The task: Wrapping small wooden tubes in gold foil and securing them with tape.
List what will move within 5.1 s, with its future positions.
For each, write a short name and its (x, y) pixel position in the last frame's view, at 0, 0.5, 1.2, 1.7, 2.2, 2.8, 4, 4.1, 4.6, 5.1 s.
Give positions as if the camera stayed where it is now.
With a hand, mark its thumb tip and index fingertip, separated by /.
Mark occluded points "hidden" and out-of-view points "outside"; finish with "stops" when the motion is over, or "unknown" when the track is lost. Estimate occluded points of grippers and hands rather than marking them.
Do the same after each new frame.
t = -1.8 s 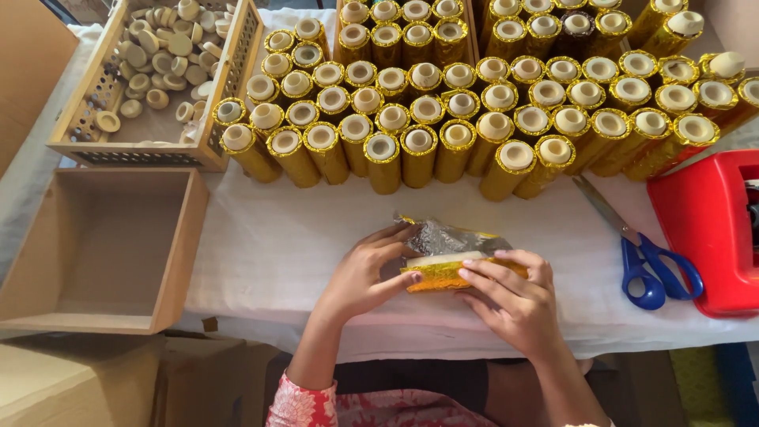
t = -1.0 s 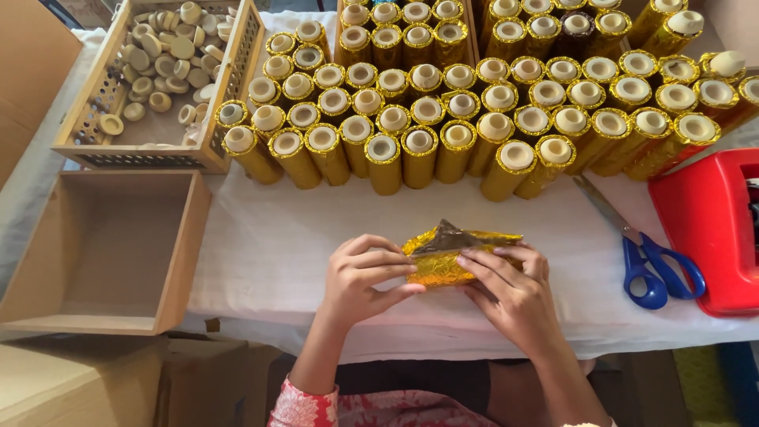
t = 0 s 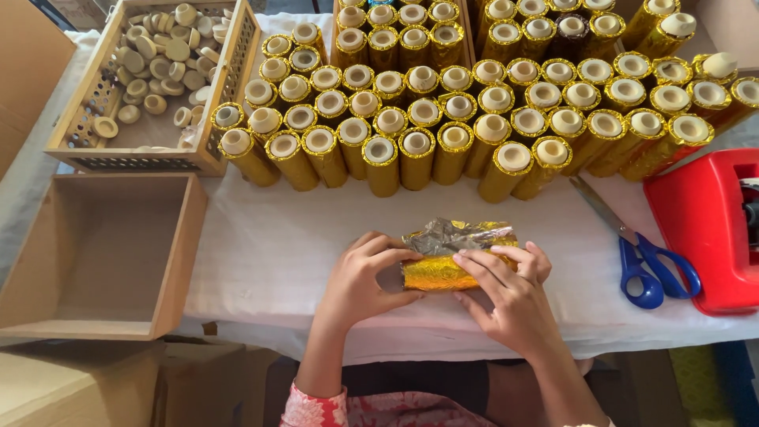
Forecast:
left hand: (418, 293)/(416, 254) (420, 289)/(414, 250) (419, 285)/(411, 247) (421, 282)/(408, 243) (419, 282)/(408, 243) (419, 284)/(416, 237) (417, 281)/(419, 255) stops
right hand: (458, 296)/(458, 257) (464, 280)/(484, 242) (499, 224)/(508, 218) (502, 250)/(513, 240) (445, 283)/(437, 253) (447, 285)/(438, 253) (445, 293)/(448, 258) (450, 289)/(462, 250) (451, 287)/(458, 257) (453, 285)/(456, 260)

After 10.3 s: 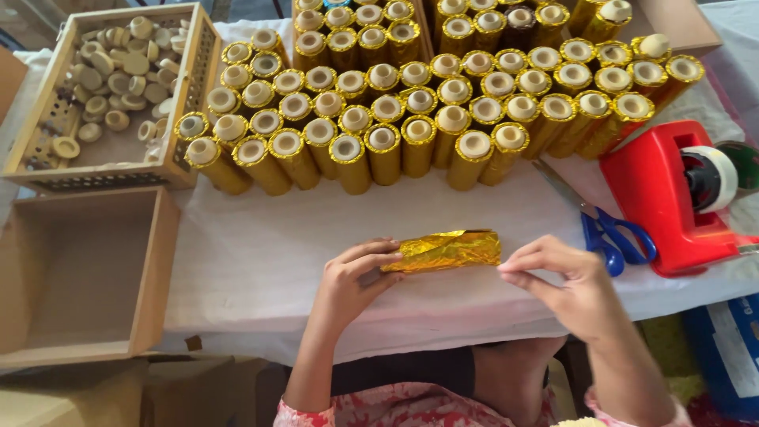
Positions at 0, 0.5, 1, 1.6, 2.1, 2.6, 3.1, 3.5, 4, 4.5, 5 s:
wooden tube wrapped in gold foil: (441, 251) (439, 252) (439, 252) (439, 252) (436, 250) (436, 251) (436, 250) (436, 244) (441, 247) (411, 219) (411, 222)
left hand: (399, 276)/(398, 256) (399, 278)/(397, 258) (399, 278)/(397, 258) (399, 277)/(397, 257) (399, 277)/(398, 257) (399, 278)/(398, 256) (398, 276)/(397, 254) (411, 280)/(391, 220) (419, 274)/(418, 214) (417, 257)/(398, 216) (419, 259)/(404, 219)
right hand: (510, 282)/(505, 269) (427, 263)/(431, 249) (419, 263)/(422, 253) (419, 259)/(420, 236) (412, 273)/(422, 255) (396, 292)/(420, 244) (472, 239)/(482, 207) (541, 203)/(526, 210) (538, 205)/(521, 216) (538, 204)/(521, 216) (521, 205)/(509, 213)

